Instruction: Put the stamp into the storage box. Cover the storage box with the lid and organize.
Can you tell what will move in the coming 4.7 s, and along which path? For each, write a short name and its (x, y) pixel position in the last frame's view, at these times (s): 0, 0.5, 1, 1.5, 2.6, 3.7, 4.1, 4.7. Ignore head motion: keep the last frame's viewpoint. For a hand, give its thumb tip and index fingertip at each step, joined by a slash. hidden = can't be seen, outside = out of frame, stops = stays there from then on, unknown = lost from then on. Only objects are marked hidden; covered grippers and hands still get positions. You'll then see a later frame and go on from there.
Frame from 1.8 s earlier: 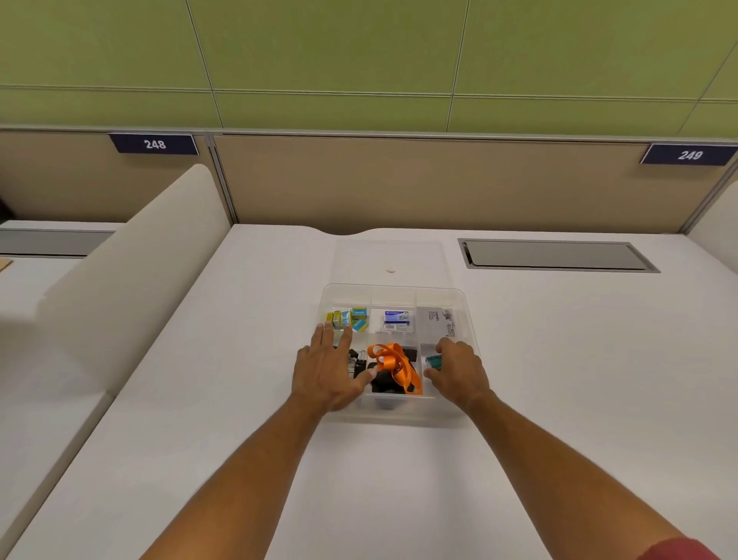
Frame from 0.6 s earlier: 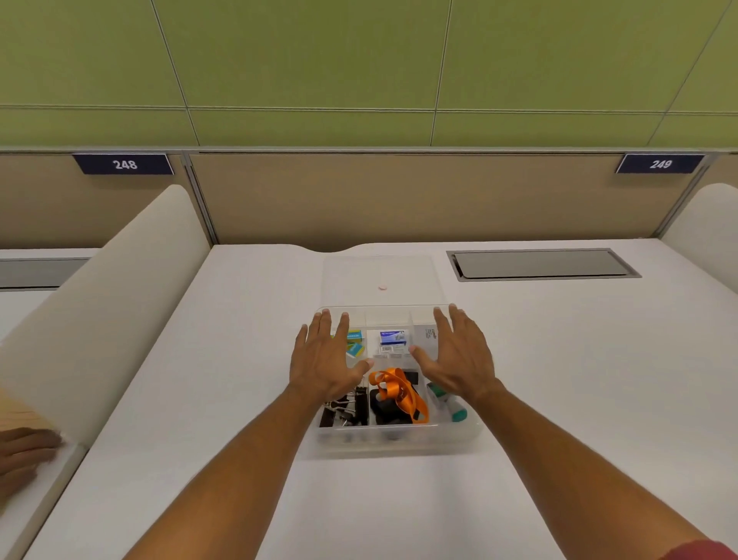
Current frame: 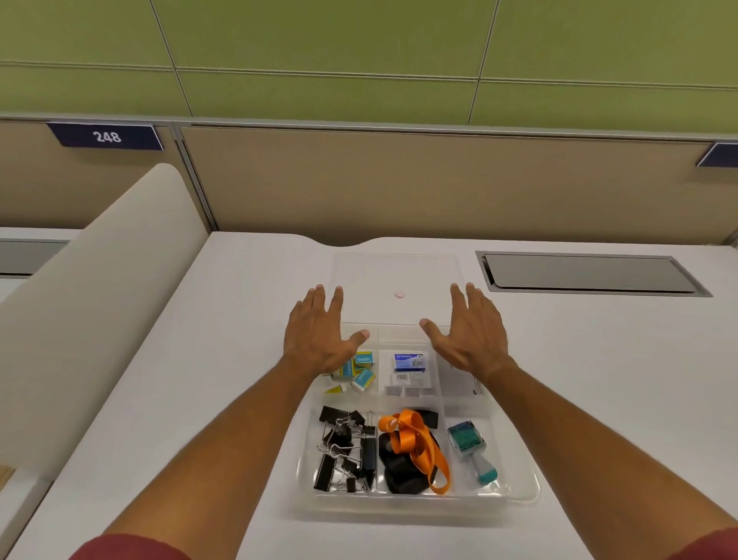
clear plastic lid with orange dot: (399, 293) (399, 293) (399, 293) (403, 276) (422, 284) (412, 401) stops
left hand: (366, 326)/(337, 283) (361, 300)/(332, 273) (351, 276)/(328, 271) (335, 248)/(326, 259) (295, 281)/(294, 277) (307, 400)/(298, 388) (306, 396)/(300, 383) (308, 394)/(303, 383)
right hand: (423, 317)/(456, 282) (437, 293)/(467, 287) (455, 293)/(464, 295) (469, 276)/(480, 271) (547, 297)/(543, 293) (516, 399)/(522, 407) (512, 397)/(514, 402) (509, 391)/(511, 402)

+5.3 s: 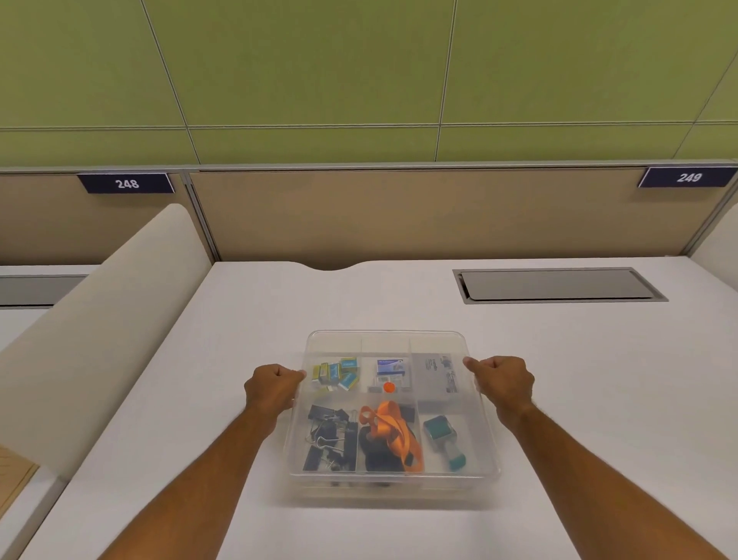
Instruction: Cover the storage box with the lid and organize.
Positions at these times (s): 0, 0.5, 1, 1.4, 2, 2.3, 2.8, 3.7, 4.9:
left hand: (302, 371)/(295, 380) (310, 326)/(308, 340) (315, 328)/(307, 340) (309, 336)/(304, 353) (304, 386)/(301, 384) (302, 393)/(298, 396) (294, 412)/(284, 429) (294, 466)/(288, 460) (361, 465)/(322, 398)
right hand: (465, 356)/(477, 380) (456, 321)/(462, 345) (451, 324)/(463, 344) (456, 331)/(459, 351) (469, 369)/(473, 379) (469, 376)/(474, 384) (473, 400)/(482, 392) (471, 473)/(481, 410) (402, 471)/(429, 397)

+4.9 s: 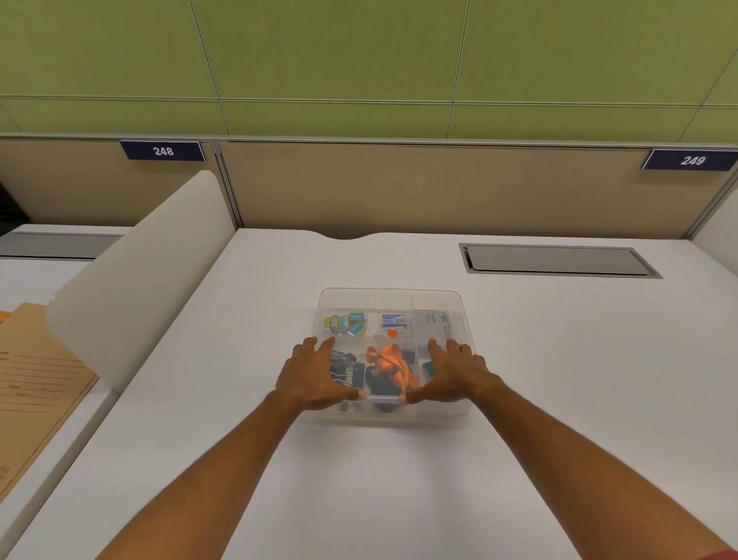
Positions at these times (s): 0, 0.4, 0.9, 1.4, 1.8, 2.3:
left hand: (366, 387)/(334, 336) (349, 356)/(330, 326) (356, 344)/(339, 305) (379, 321)/(364, 283) (379, 326)/(367, 285) (372, 327)/(355, 284)
right hand: (400, 394)/(427, 341) (416, 354)/(445, 327) (397, 334)/(432, 304) (373, 318)/(392, 283) (375, 318)/(391, 284) (388, 319)/(407, 285)

